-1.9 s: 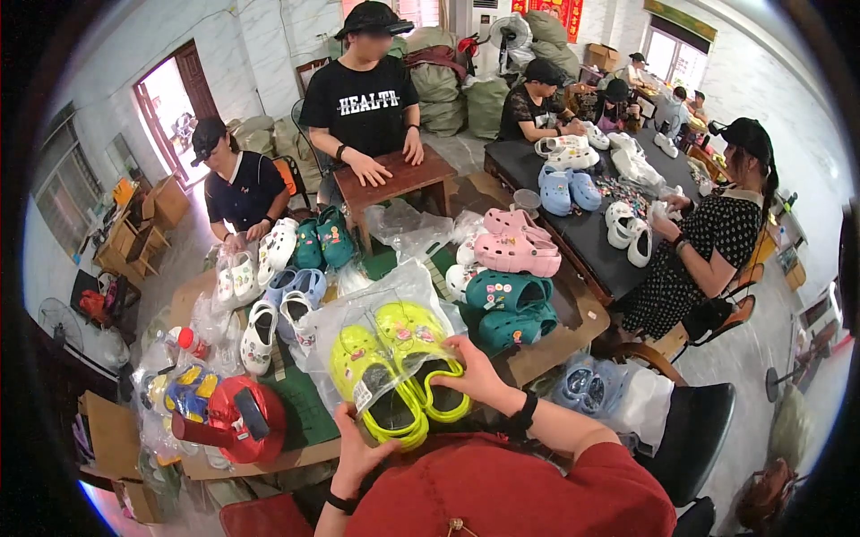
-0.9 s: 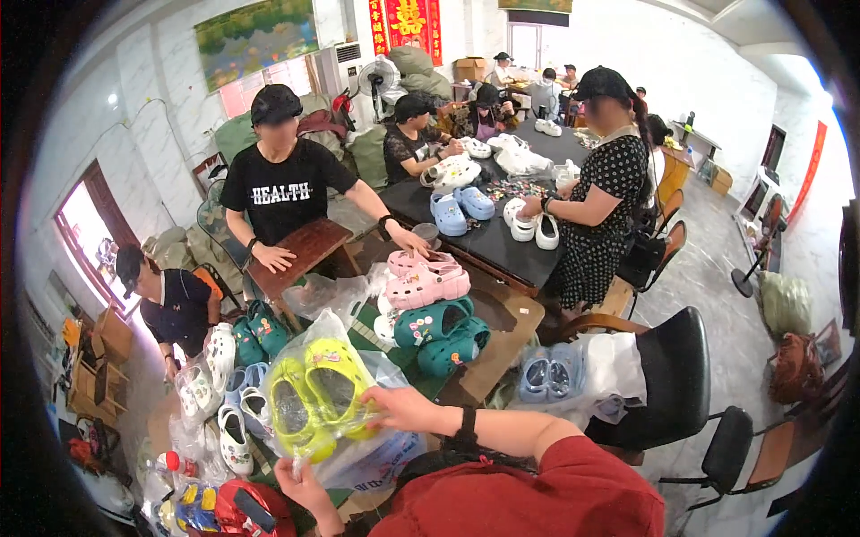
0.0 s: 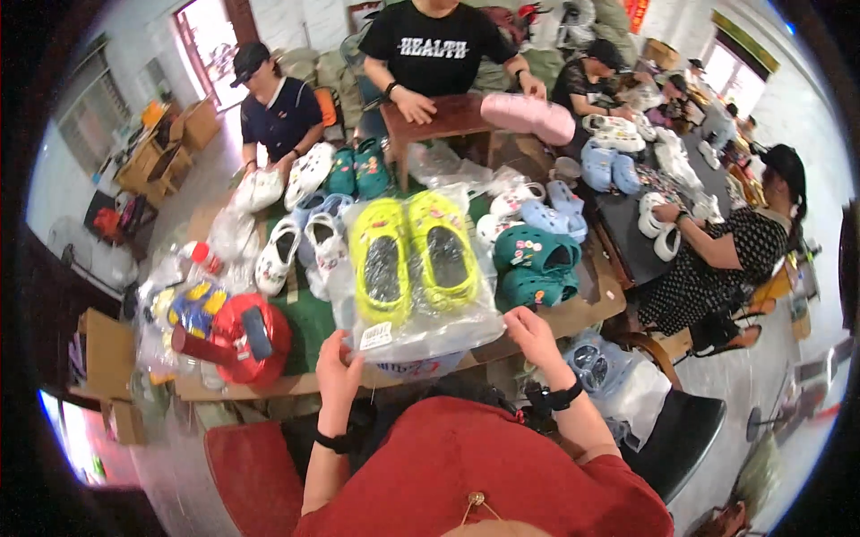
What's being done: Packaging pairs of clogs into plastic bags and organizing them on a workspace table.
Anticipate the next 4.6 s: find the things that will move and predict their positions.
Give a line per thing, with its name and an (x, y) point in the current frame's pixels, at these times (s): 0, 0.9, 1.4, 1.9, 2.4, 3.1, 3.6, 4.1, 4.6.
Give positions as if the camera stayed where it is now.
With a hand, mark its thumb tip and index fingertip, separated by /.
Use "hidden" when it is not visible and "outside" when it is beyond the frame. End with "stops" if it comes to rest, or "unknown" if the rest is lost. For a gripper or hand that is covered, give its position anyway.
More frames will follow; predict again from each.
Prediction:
lime-yellow clogs in a clear plastic bag: (411, 258) (420, 271) (427, 264) (424, 260) (419, 265) (413, 266) (412, 262) (430, 265) (597, 326)
left hand: (358, 357)/(346, 335) (496, 358)/(504, 338) (501, 343)/(507, 334) (487, 347)/(492, 340) (452, 353)/(455, 343) (347, 377)/(347, 370) (388, 366)/(362, 315) (383, 348)/(359, 301) (368, 338)/(361, 314)
right hand: (502, 322)/(507, 319) (512, 325)/(505, 329) (513, 327)/(512, 339) (511, 326)/(509, 334) (493, 328)/(500, 346) (509, 302)/(515, 311) (402, 364)/(401, 304) (418, 333)/(418, 302) (545, 364)/(575, 341)

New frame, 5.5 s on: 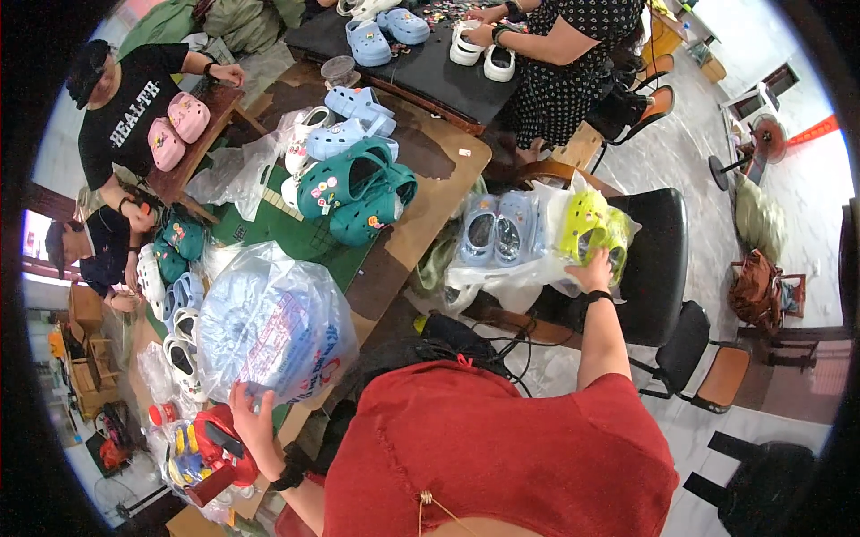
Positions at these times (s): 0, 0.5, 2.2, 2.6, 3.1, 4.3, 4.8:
lime-yellow clogs in a clear plastic bag: (593, 232) (596, 223) (584, 249) stops
pair of teal clogs with charms: (357, 192) (357, 192) (361, 215) (272, 220) (191, 368) (187, 384) (180, 414)
clear plastic bag: hidden hidden (379, 236) (308, 238) (216, 364) (216, 375) (212, 306)
left hand: (268, 395)/(244, 383) (273, 393)/(246, 382) (287, 383)/(246, 375) (290, 381)/(248, 373) (277, 387)/(209, 381) (285, 382)/(227, 376) (283, 397)/(213, 387)
right hand: (568, 270)/(594, 249) (570, 261)/(593, 237) (400, 178)/(400, 185) (346, 163)/(344, 174) (229, 317)/(237, 327) (233, 389)/(233, 381) (244, 305)/(230, 282)

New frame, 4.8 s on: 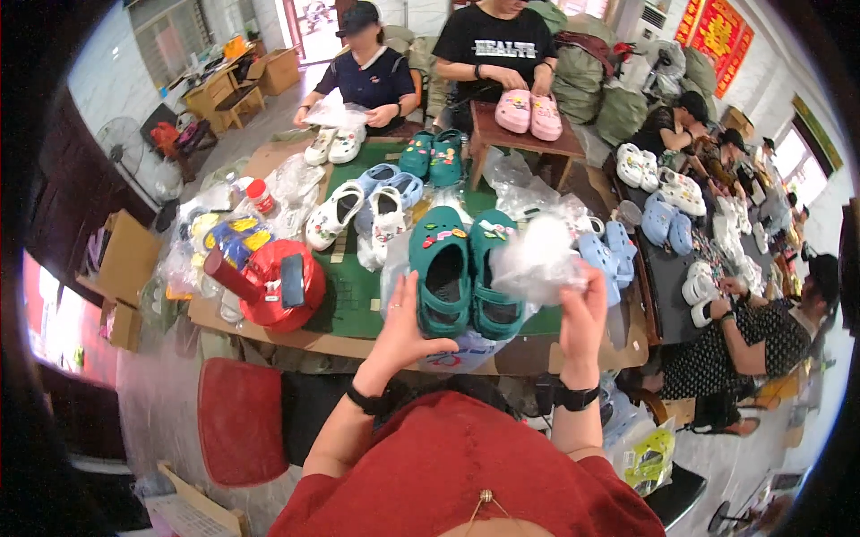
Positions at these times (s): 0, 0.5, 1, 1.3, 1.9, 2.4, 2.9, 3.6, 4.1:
pair of teal clogs with charms: (469, 271) (510, 260) stops
clear plastic bag: (537, 259) (520, 301) (498, 312) (495, 320) (490, 314) (453, 293) (447, 295) (461, 238) (456, 234)
left hand: (453, 346)/(412, 272) (415, 301)/(408, 277) (462, 341)/(457, 299) (446, 351)/(445, 299) (382, 299)/(379, 278) (415, 280)/(409, 251) (379, 278)/(381, 239) (443, 297)/(419, 250) (408, 281)/(420, 268)
right hand: (562, 289)/(574, 270) (559, 316)/(567, 308) (492, 384)/(498, 347) (536, 332)/(575, 275) (589, 305)/(600, 279) (532, 359)/(524, 347) (535, 302)/(512, 303) (518, 235)/(519, 233) (528, 226)/(521, 224)

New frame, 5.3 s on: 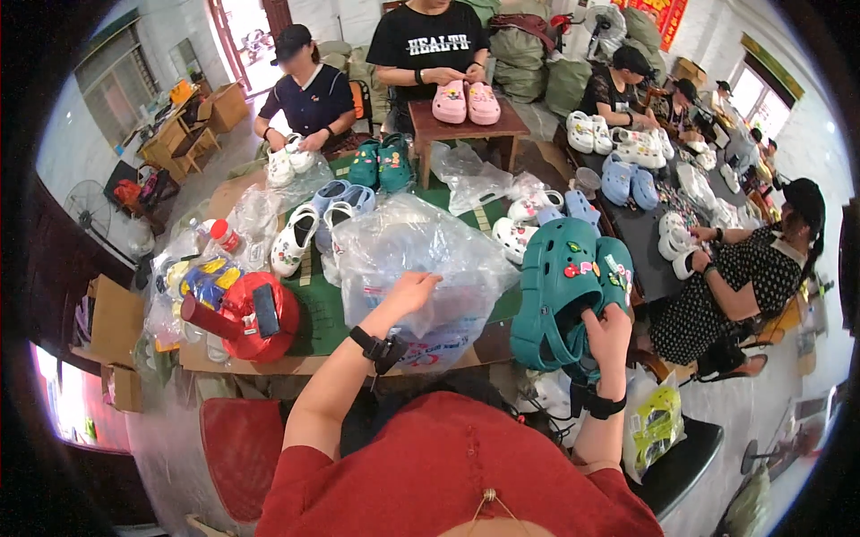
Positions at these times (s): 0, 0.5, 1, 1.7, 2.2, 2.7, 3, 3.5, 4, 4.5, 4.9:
pair of teal clogs with charms: (571, 293) (501, 322) (502, 319) (489, 325) (506, 314) (503, 312) (504, 313) (492, 338) (493, 328) (475, 342) (480, 332)
clear plastic bag: (419, 262) (417, 250) (400, 249) (403, 244) (410, 237) (385, 228) (419, 213) (441, 226) (404, 232) (413, 229) (406, 247)
left hand: (437, 280)/(434, 283) (424, 261)/(418, 261) (440, 267)/(433, 264) (419, 273)/(416, 263) (429, 254)/(429, 246) (427, 267)/(428, 251) (432, 252)/(434, 244) (450, 249)/(453, 246) (428, 255)/(431, 253) (431, 256)/(435, 250) (440, 272)/(443, 268)
right hand: (586, 312)/(603, 327) (516, 353)/(535, 352) (499, 342)/(516, 345) (486, 360)/(498, 358) (502, 340)/(515, 340) (502, 333)/(512, 334) (501, 340)/(508, 337) (492, 362)/(501, 354) (503, 351)/(517, 343) (489, 362)/(501, 352) (488, 352)/(503, 343)

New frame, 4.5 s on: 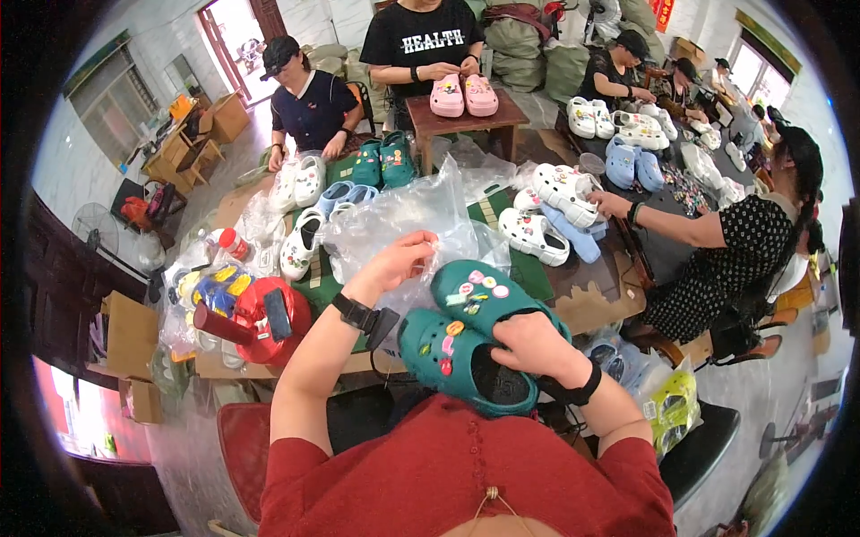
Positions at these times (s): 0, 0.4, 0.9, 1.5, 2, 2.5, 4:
pair of teal clogs with charms: (480, 333) (486, 323) (457, 320) (433, 312) (434, 301) stops
clear plastic bag: (414, 224) (408, 242) (404, 232) (396, 221) (396, 209) (399, 226) (393, 225)
left hand: (433, 250)/(437, 243) (444, 266)/(447, 261) (437, 263)/(440, 254) (418, 290)/(437, 262) (399, 284)/(401, 251) (367, 302)/(357, 292) (354, 283)/(353, 281)
right hand: (495, 353)/(507, 342) (494, 342)/(509, 333) (452, 327)/(470, 320) (429, 341)/(451, 323) (475, 251)/(471, 243) (474, 252)/(474, 249) (467, 239)/(461, 232)

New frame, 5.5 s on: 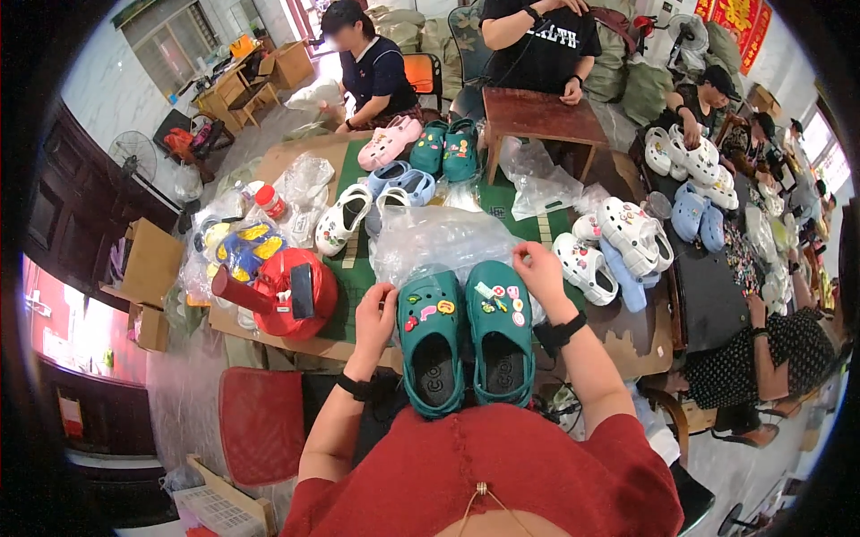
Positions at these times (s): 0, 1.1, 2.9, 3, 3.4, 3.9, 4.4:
left hand: (393, 292)/(392, 289) (396, 304)/(398, 303) (401, 333)/(397, 327) (401, 332)/(397, 324) (398, 318)/(402, 307) (399, 313)/(401, 306) (402, 308)/(401, 303)
right hand: (517, 257)/(518, 254) (525, 280)/(527, 279) (548, 305)/(550, 300) (548, 303)/(549, 297) (542, 295)/(538, 285) (528, 284)/(530, 280) (518, 285)/(522, 281)

